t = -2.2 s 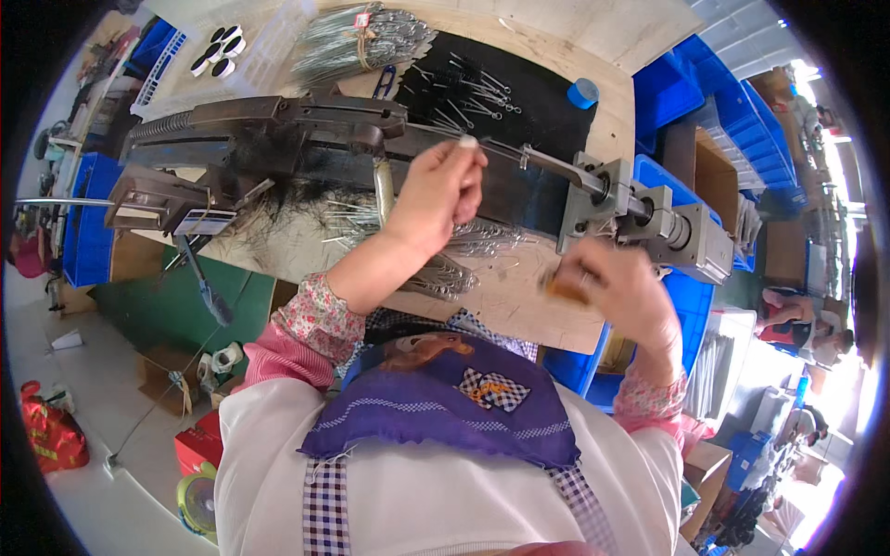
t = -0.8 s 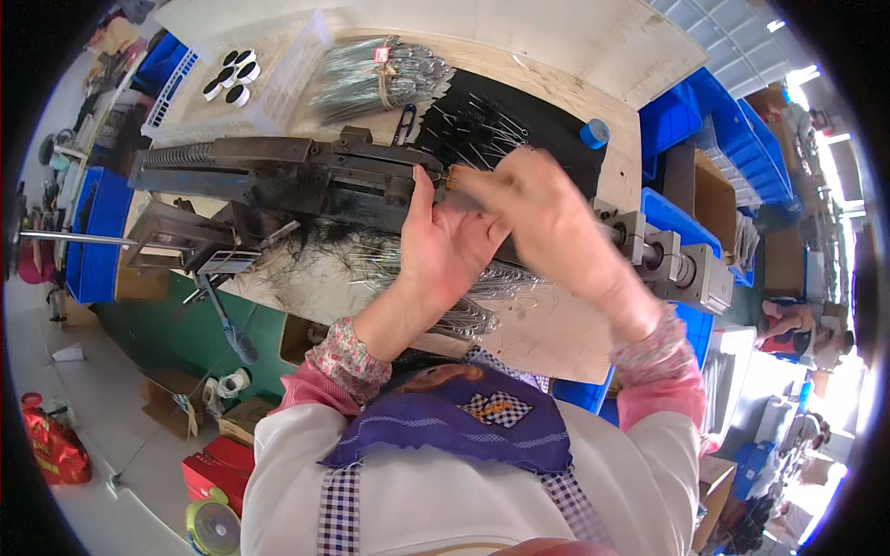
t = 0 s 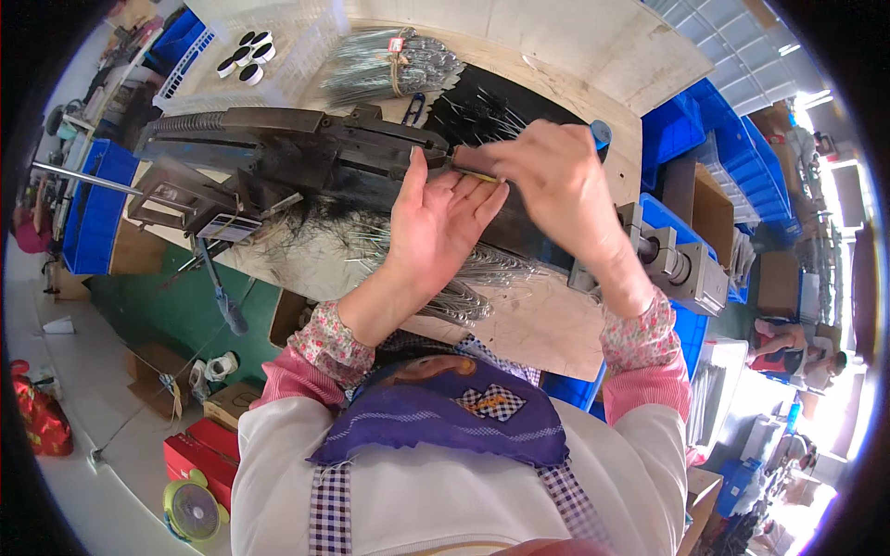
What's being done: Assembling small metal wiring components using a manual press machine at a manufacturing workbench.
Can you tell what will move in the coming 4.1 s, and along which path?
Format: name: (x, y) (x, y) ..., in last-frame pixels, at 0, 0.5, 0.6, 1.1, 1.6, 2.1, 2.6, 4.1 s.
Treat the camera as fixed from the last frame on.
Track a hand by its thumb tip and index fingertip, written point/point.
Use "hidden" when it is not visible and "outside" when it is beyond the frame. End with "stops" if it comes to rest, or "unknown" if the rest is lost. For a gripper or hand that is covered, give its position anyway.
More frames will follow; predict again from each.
small yellow slotted holder: (474, 170) (466, 162) (467, 156) (495, 208) (476, 215) stops
flat grey metal blade: (474, 157) (502, 243) (506, 256) (519, 306) (644, 285) (583, 251) (521, 193) (466, 141)
silver clamp lever: (426, 221) (426, 221) (426, 221) (426, 221) (426, 221) (426, 221) (444, 202) (365, 179)
blue-handled lever: (229, 313) (229, 313) (229, 313) (229, 313) (174, 319) (233, 308) stops
looped metal wire: (520, 185) (520, 185) (520, 185) (520, 185) (520, 185) (520, 185) (495, 167) hidden
looped metal wire: hidden hidden hidden hidden (569, 271) (514, 251) (441, 159) (444, 133)
left hand: (412, 147)/(485, 156) (397, 151)/(470, 162) (404, 143)/(469, 164) (489, 207)/(501, 206) (187, 306)/(145, 306) (494, 318)/(502, 301) (464, 210)/(487, 247) (335, 136)/(389, 159)
right hand: (510, 168)/(492, 158) (503, 190)/(507, 167) (501, 188)/(497, 157) (526, 311)/(528, 299) (614, 270)/(609, 264) (541, 243)/(524, 233) (539, 195)/(525, 177) (460, 150)/(456, 143)

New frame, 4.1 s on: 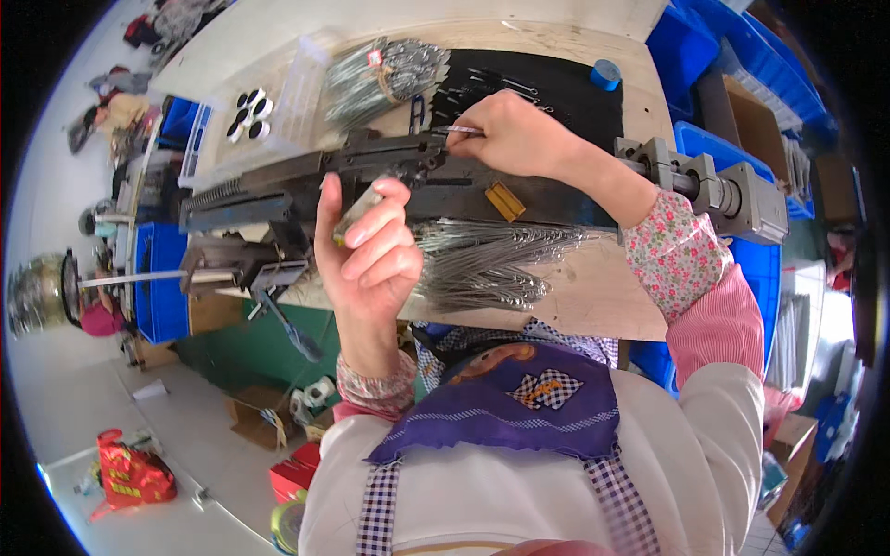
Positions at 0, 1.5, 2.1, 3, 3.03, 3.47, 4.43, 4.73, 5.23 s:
small yellow slotted holder: (505, 202) (611, 139) (498, 142) (477, 147) (477, 148) (471, 150) (520, 201) stops
flat grey metal blade: (463, 131) (664, 133) (511, 90) (489, 135) (487, 138) (467, 116) (564, 241) (581, 268) (611, 225)
silver clamp lever: (360, 210) (459, 225) stops
blue-handled lever: (303, 343) (303, 343) (303, 343) (303, 343) (303, 343) (303, 343) (303, 343) (261, 362) (299, 349)
looped metal wire: (439, 131) (516, 158) stops
left hand: (328, 176)/(376, 183) (498, 150)/(512, 166) (483, 151)/(507, 167) (412, 156)/(483, 135) (411, 155)/(482, 136) (400, 157)/(478, 143) (474, 280)/(489, 237) (272, 347)/(232, 350) (518, 301)/(503, 247)
right hand: (460, 142)/(455, 136) (634, 140)/(625, 120) (510, 124)/(496, 115) (515, 137)/(504, 133) (516, 137)/(505, 133) (507, 138)/(494, 118) (539, 292)/(538, 279) (563, 271)/(567, 259) (567, 224)/(560, 210)

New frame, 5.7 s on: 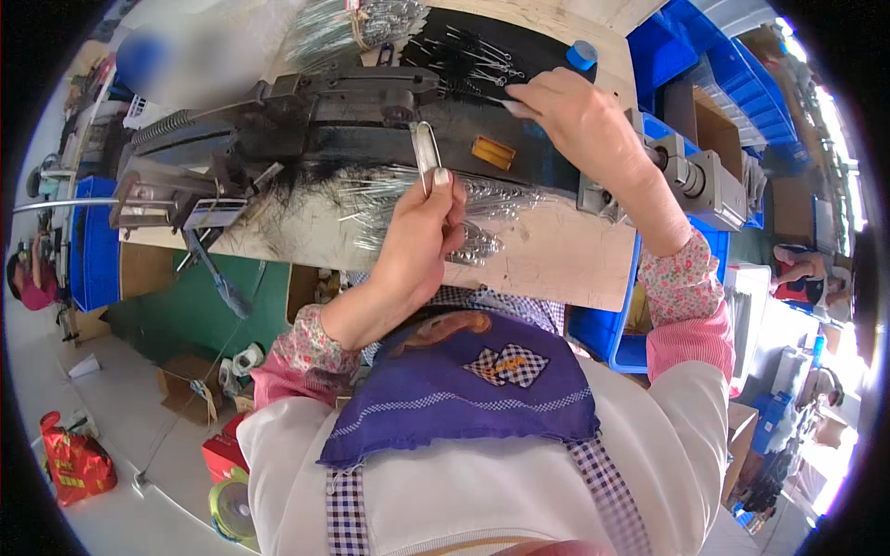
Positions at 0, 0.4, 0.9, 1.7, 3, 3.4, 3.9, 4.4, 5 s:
small yellow slotted holder: (492, 153) (492, 153) (492, 153) (492, 153) (527, 61) (515, 67) (466, 90) (458, 100) (449, 91)
flat grey metal blade: (520, 108) (511, 136) (546, 107) (445, 89) hidden hidden (485, 48) (447, 80) (448, 81)
silver clamp lever: (426, 156) (322, 142) (312, 154) (401, 163) (400, 154) stops
looped metal wire: (428, 147) (472, 134) (522, 121) (413, 96) (507, 104) stops
left hand: (448, 172)/(460, 191) (270, 158)/(273, 160) (515, 129)/(505, 139) (430, 151)/(438, 149) (478, 100)/(487, 118) (457, 93)/(473, 110) (447, 89)/(491, 106) (393, 94)/(478, 85) (388, 85)/(461, 79)
right hand: (537, 111)/(523, 95) (535, 131)/(518, 111) (524, 108)/(523, 88) (434, 98)/(433, 88) (552, 59)/(542, 37) (537, 60)/(522, 44) (474, 74)/(464, 72) (482, 97)/(460, 76) (470, 83)/(457, 74)

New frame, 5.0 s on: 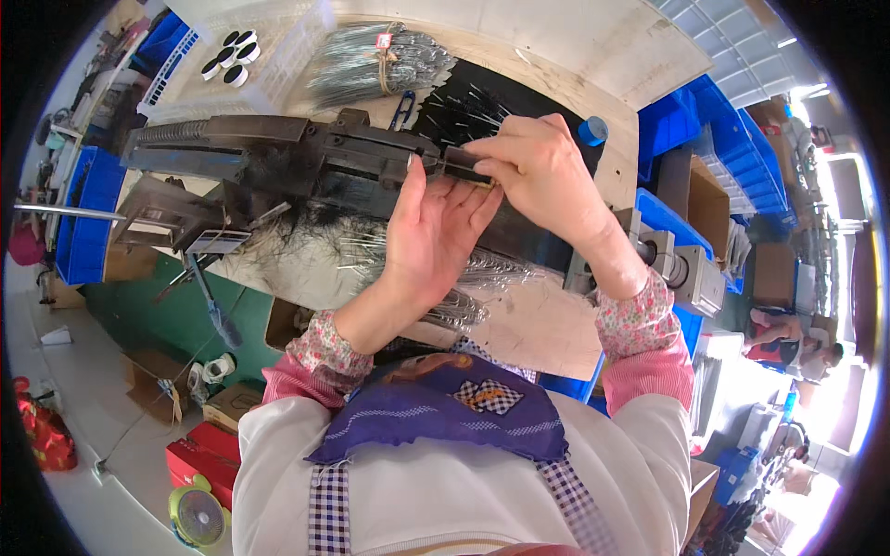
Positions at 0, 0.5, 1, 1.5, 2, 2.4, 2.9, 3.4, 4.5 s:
small yellow slotted holder: (466, 165) (470, 168) (471, 170) (461, 166) (490, 196) (484, 220) stops
flat grey metal blade: (469, 158) (496, 143) (481, 159) (498, 216) (510, 263) (517, 295) (652, 290) hidden (501, 180)
blue-handled lever: (224, 328) (224, 328) (224, 328) (224, 328) (224, 328) (224, 328) (211, 292) (232, 321) (232, 321)
looped metal wire: hidden hidden hidden hidden hidden (475, 281) (563, 275) (425, 232) (483, 172)
left hand: (412, 154)/(481, 159) (405, 158)/(477, 160) (405, 159)/(479, 165) (405, 162)/(466, 170) (467, 186)/(478, 191) (323, 313)/(303, 262) (246, 292)/(199, 280) (432, 264)/(438, 273) (463, 183)/(465, 181)
right hand: (489, 164)/(478, 152) (514, 159)/(505, 143) (509, 175)/(495, 158) (505, 191)/(502, 170) (506, 275)/(510, 257) (506, 297)/(509, 281) (631, 271)/(624, 269) (578, 198)/(571, 185) (501, 189)/(504, 175)

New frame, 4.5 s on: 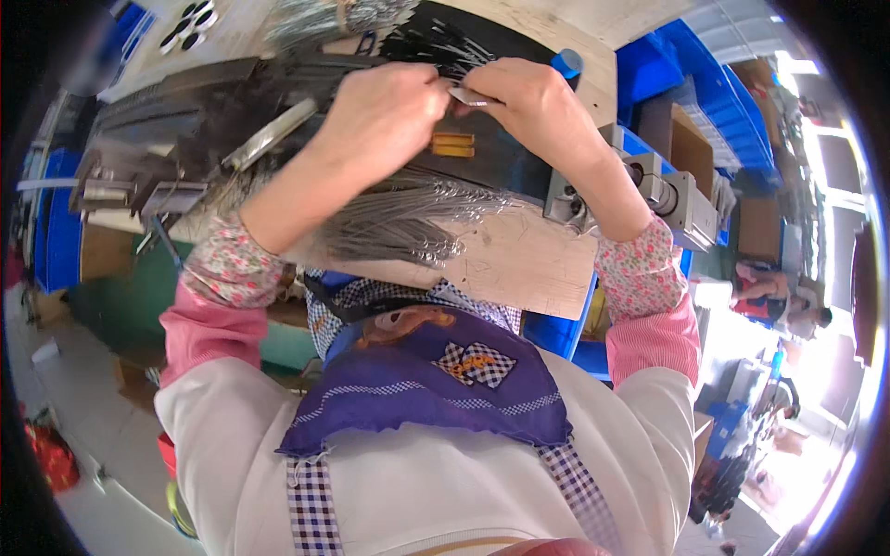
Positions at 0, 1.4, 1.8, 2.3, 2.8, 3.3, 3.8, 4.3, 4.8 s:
small yellow slotted holder: (452, 145) (452, 145) (467, 142) (555, 221) (431, 90) (445, 92) (440, 91) (437, 83) (427, 82)
flat grey metal blade: (471, 97) (418, 93) hidden hidden hidden hidden (449, 84) (451, 73) (409, 96)
silver clamp lever: (271, 135) (376, 151) stops
looped metal wire: (451, 86) hidden (495, 107) stops
left hand: (430, 105)/(433, 104) (393, 169)/(382, 161) (233, 156)/(256, 161) (506, 118)/(507, 146) (443, 94)/(458, 114) (403, 72)/(484, 93) (367, 91)/(452, 88) (369, 74)/(452, 79) (363, 78)/(448, 82)
right hand: (472, 107)/(474, 92) (437, 104)/(436, 96) (484, 137)/(490, 131) (563, 202)/(570, 194) (462, 92)/(457, 87) (480, 64)/(479, 48) (475, 85)/(469, 73) (474, 80)/(466, 71) (449, 88)/(444, 74)

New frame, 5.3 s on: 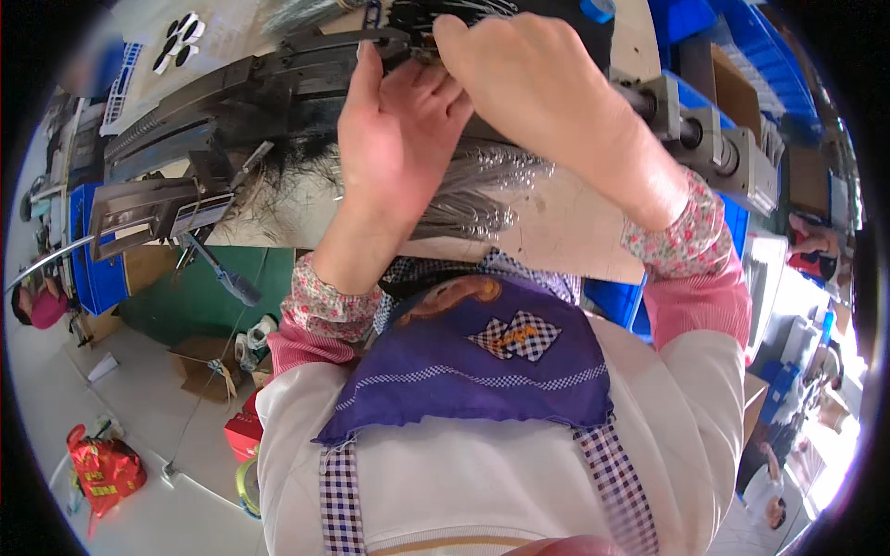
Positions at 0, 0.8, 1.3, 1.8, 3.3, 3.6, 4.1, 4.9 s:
small yellow slotted holder: (424, 53) (527, 116) (527, 116) (527, 116) (527, 116) (527, 116) (518, 101) (455, 58)
flat grey metal blade: (478, 147) (526, 222) (650, 219) (584, 75) (420, 54) (424, 65) hidden hidden
silver clamp lever: (396, 136) (396, 136) (396, 136) (396, 136) (281, 136) (396, 136) stops
blue-handled lever: (238, 288) (204, 299) (239, 291) stops
looped metal wire: hidden hidden (591, 200) (457, 233) hidden (393, 58) (438, 57) (438, 57)
left hand: (369, 43)/(449, 42) (215, 286)/(173, 291) (342, 223)/(239, 190) (421, 164)/(441, 180) (280, 99)/(309, 100) (435, 130)/(424, 127) (254, 162)/(280, 167) (464, 62)/(485, 83)
right hand: (484, 69)/(476, 45) (517, 231)/(512, 219) (610, 205)/(617, 199) (595, 77)/(586, 54) (434, 64)/(429, 47) (439, 64)/(433, 54) (530, 93)/(540, 86) (495, 49)/(464, 40)

